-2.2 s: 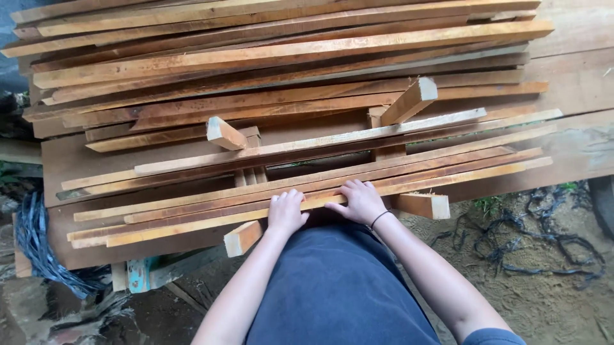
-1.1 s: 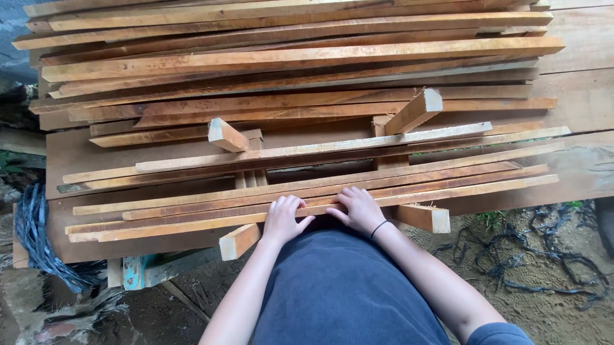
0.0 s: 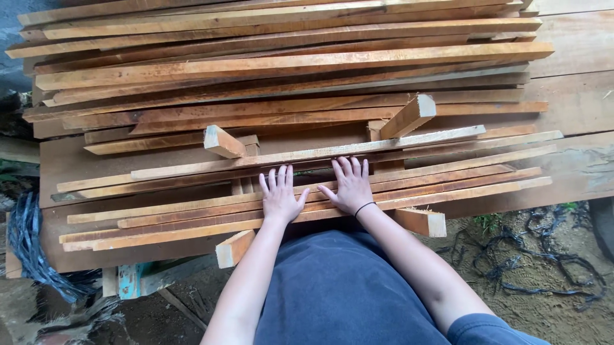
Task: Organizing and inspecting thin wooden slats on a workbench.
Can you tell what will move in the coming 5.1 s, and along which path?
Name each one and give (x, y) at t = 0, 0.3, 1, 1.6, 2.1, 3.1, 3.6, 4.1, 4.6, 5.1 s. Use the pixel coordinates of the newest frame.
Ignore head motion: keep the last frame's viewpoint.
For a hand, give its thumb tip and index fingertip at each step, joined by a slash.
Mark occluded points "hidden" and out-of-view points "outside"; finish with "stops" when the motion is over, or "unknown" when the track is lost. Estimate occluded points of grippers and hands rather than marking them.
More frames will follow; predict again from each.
long pointed wooden slat: (310, 166) (308, 173) (308, 175) (309, 179) (312, 178) (307, 198) (311, 202) (311, 206) (313, 206) (311, 200)
left hand: (306, 191)/(289, 166) (307, 191)/(289, 170) (301, 194)/(290, 177) (301, 184)/(290, 179) (302, 187)/(290, 176) (296, 194)/(291, 197) (296, 194)/(290, 203) (292, 193)/(285, 207) (299, 191)/(293, 202) (297, 192)/(290, 204)
right hand: (321, 189)/(334, 161) (324, 185)/(335, 162) (322, 188)/(336, 169) (321, 185)/(336, 171) (321, 190)/(333, 169) (327, 204)/(334, 190) (325, 205)/(337, 195) (325, 197)/(339, 199) (318, 200)/(337, 196) (315, 206)/(332, 196)

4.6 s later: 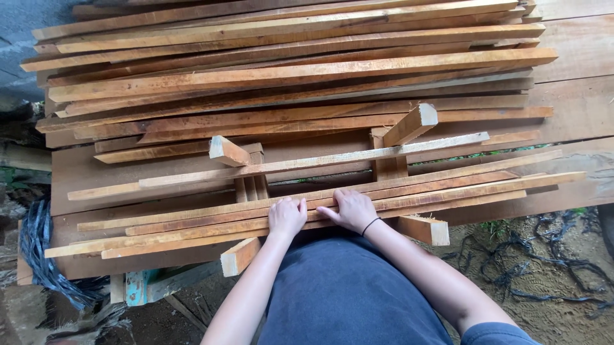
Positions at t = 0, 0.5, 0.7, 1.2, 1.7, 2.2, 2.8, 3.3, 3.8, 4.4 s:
short whitish wooden slat: (315, 160) (315, 160) (315, 160) (315, 160) (315, 160) (314, 171) (315, 176) (314, 176) (315, 182) (314, 181)
left hand: (303, 200)/(297, 211) (301, 201)/(294, 213) (301, 200)/(295, 208) (305, 213)/(303, 212) (301, 189)/(298, 178) (306, 193)/(287, 168) (306, 194)/(289, 173) stops
right hand: (322, 209)/(340, 205) (319, 215)/(335, 205) (321, 214)/(335, 204) (326, 220)/(332, 207) (326, 190)/(327, 182) (323, 186)/(331, 165) (324, 186)/(330, 166) (317, 186)/(326, 158) (314, 178)/(325, 167) (322, 170)/(326, 159)

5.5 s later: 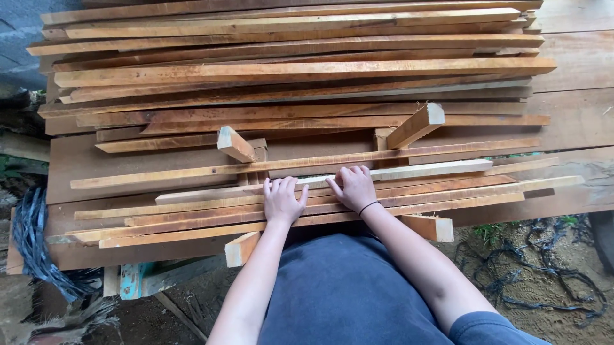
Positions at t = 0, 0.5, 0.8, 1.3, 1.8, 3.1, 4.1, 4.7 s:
short whitish wooden slat: (323, 181) (324, 182) (324, 186) (323, 203) stops
tan and reddish wooden slat: (304, 162) (304, 162) (304, 162) (304, 162) (304, 162) (315, 182) (318, 182) (323, 186)
left hand: (307, 188)/(296, 180) (307, 189)/(295, 177) (307, 188)/(295, 182) (300, 198)/(295, 205) (291, 180)/(289, 194) (293, 186)/(284, 169) (295, 183)/(290, 181) (293, 185)/(289, 190)
right hand: (328, 182)/(338, 178) (326, 188)/(335, 174) (329, 191)/(334, 178) (336, 211)/(337, 197) (329, 183)/(338, 190) (323, 184)/(333, 173) (323, 187)/(332, 177) (325, 187)/(334, 183)

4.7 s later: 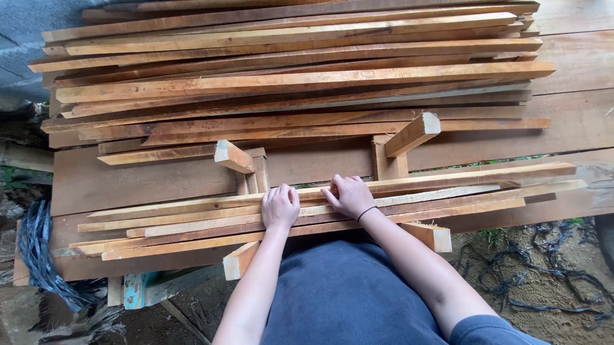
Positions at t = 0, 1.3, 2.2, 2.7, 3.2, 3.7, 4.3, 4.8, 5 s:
orange wooden slat: (315, 228) (315, 228) (315, 228) (315, 228) (314, 229) (314, 227) (314, 191) (317, 194) (319, 197)
long pointed wooden slat: (319, 223) (319, 223) (319, 223) (319, 223) (320, 223) (320, 221) (322, 186) stops
short whitish wooden slat: (321, 209) (321, 209) (321, 209) (321, 209) (321, 210) (322, 208) (321, 173) stops
tan and reddish wooden slat: (323, 192) (322, 194) (321, 195) (316, 200) (317, 201) (316, 199) (318, 164) (323, 166) (323, 166)
reddish-brown wooden slat: (322, 213) (322, 213) (322, 213) (322, 213) (323, 214) (323, 211) (324, 177) stops
long brown wooden slat: (315, 219) (315, 219) (315, 219) (315, 219) (315, 219) (315, 217) (316, 183) stops
left hand: (293, 190)/(290, 196) (290, 189)/(288, 195) (292, 190)/(288, 189) (292, 196)/(290, 202) (310, 243)/(297, 206) (290, 236)/(294, 207) (291, 207)/(280, 173) (291, 214)/(287, 192) (296, 213)/(287, 194)
right hand: (325, 193)/(334, 188) (326, 194)/(330, 187) (323, 195)/(330, 185) (325, 198)/(328, 194) (330, 238)/(322, 198) (343, 231)/(323, 196) (331, 199)/(327, 165) (338, 216)/(335, 192) (337, 214)/(337, 193)

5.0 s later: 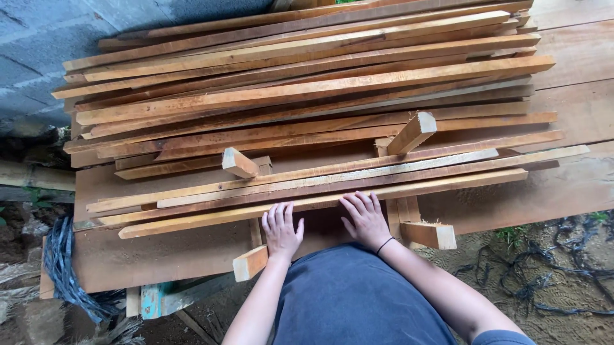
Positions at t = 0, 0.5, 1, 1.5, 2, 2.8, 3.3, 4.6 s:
orange wooden slat: (322, 202) (324, 210) (328, 228) stops
left hand: (302, 220)/(292, 201) (299, 230)/(292, 209) (308, 226)/(294, 229) (310, 241)/(300, 233) (302, 217)/(295, 231) (294, 217)/(292, 204) (292, 219)/(293, 204) (297, 221)/(292, 199)
right hand: (342, 219)/(340, 198) (348, 219)/(347, 200) (343, 226)/(353, 218) (338, 234)/(352, 223) (344, 214)/(353, 217) (346, 213)/(347, 196) (347, 213)/(345, 194) (343, 212)/(345, 190)

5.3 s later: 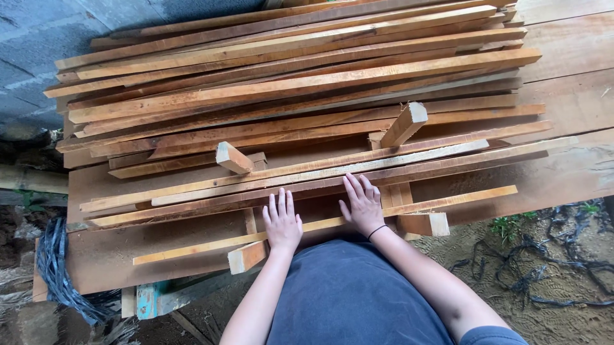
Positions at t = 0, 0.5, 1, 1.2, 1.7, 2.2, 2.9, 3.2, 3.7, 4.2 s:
long pointed wooden slat: (322, 189) (321, 189) (323, 190) (321, 190) (323, 195) (322, 204) (327, 213) stops
left hand: (297, 217)/(289, 192) (298, 217)/(289, 189) (301, 209)/(291, 186) (303, 210)/(291, 190) (304, 215)/(291, 197) (300, 210)/(292, 203) (305, 218)/(293, 210) (306, 219)/(298, 217) (307, 214)/(298, 211) (302, 217)/(295, 197)
right hand: (340, 202)/(344, 177) (340, 204)/(343, 177) (340, 200)/(345, 178) (341, 199)/(343, 184) (340, 207)/(346, 189) (346, 204)/(348, 194) (341, 211)/(348, 201) (346, 205)/(355, 207) (343, 206)/(345, 198) (342, 205)/(343, 185)

